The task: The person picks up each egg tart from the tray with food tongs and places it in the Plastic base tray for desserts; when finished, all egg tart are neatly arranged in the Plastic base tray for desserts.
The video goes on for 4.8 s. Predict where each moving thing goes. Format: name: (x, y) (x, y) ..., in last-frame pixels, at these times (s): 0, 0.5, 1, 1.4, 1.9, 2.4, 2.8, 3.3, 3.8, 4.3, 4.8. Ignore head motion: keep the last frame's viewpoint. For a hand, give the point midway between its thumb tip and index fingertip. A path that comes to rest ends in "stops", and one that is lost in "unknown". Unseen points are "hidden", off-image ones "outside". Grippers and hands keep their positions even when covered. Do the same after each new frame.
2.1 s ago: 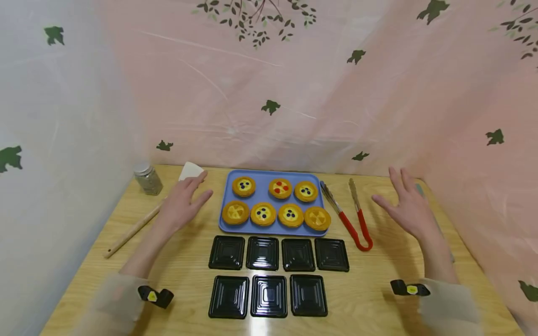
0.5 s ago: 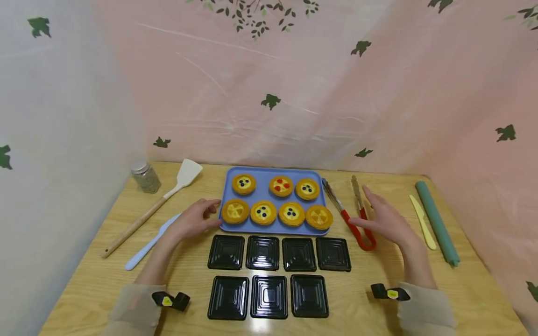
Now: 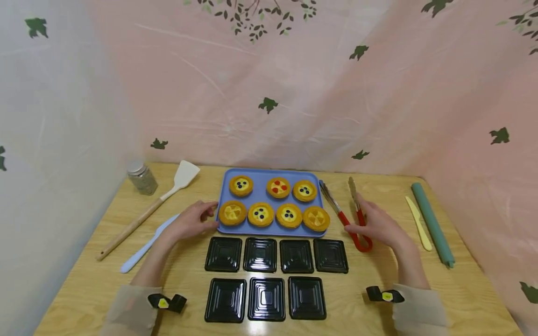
metal tongs with red handles: (349, 216) (349, 216) (349, 216) (350, 216) (353, 214) (360, 213) (367, 209) (369, 196) (347, 179) (313, 177) (279, 176)
right hand: (350, 210) (349, 211) (347, 212) (349, 211) (354, 211) (364, 212) (372, 208) (372, 196) (352, 180) (316, 184) (285, 176)

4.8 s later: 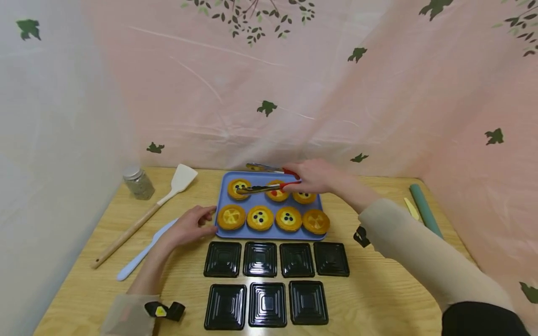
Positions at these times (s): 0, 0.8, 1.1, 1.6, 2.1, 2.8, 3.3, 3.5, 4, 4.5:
metal tongs with red handles: (278, 178) (273, 185) (272, 186) (271, 187) (271, 186) (271, 186) (276, 180) (282, 176) (292, 188) (287, 230)
egg tart with blueberries: (240, 189) (240, 189) (240, 189) (240, 189) (239, 188) (239, 188) (243, 179) (246, 173) (250, 179) (241, 223)
right hand: (284, 179) (276, 187) (276, 189) (276, 189) (276, 189) (277, 190) (282, 183) (287, 180) (298, 194) (291, 234)

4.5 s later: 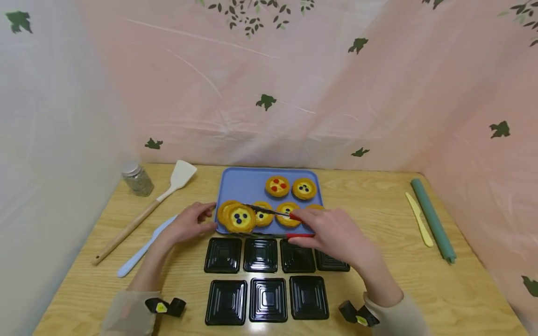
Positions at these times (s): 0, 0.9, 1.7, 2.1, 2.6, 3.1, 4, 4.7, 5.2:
metal tongs with red handles: (287, 226) (270, 248) stops
egg tart with blueberries: (240, 219) (224, 251) stops
right hand: (291, 230) (275, 254) stops

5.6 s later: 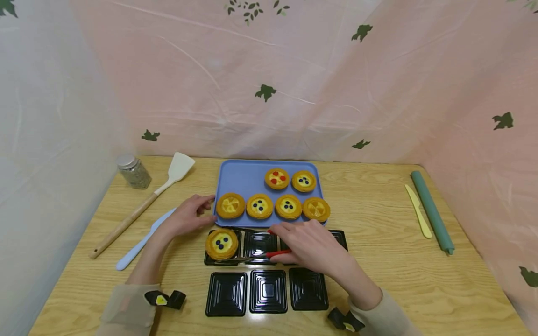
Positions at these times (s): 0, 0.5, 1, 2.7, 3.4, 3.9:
metal tongs with red handles: (268, 243) (282, 225) (309, 188) stops
right hand: (272, 247) (286, 229) (314, 193) stops

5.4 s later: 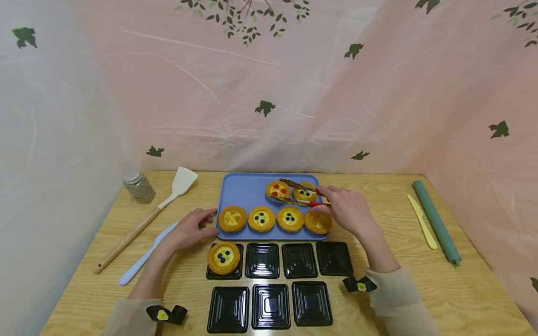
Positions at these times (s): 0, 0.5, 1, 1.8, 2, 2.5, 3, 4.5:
metal tongs with red handles: (310, 196) (311, 195) (316, 197) (309, 238) (308, 243) stops
egg tart with red berries: (278, 191) (278, 190) (278, 190) (263, 244) (262, 253) stops
right hand: (315, 201) (316, 200) (321, 202) (315, 241) (312, 244) stops

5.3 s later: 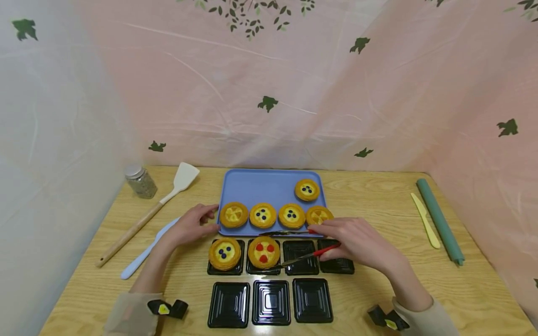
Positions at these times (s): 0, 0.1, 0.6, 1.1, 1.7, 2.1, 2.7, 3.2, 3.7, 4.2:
metal tongs with red handles: (310, 243) (311, 243) (321, 216) (337, 189) (342, 195) stops
right hand: (315, 244) (315, 244) (326, 219) (342, 195) (348, 201) stops

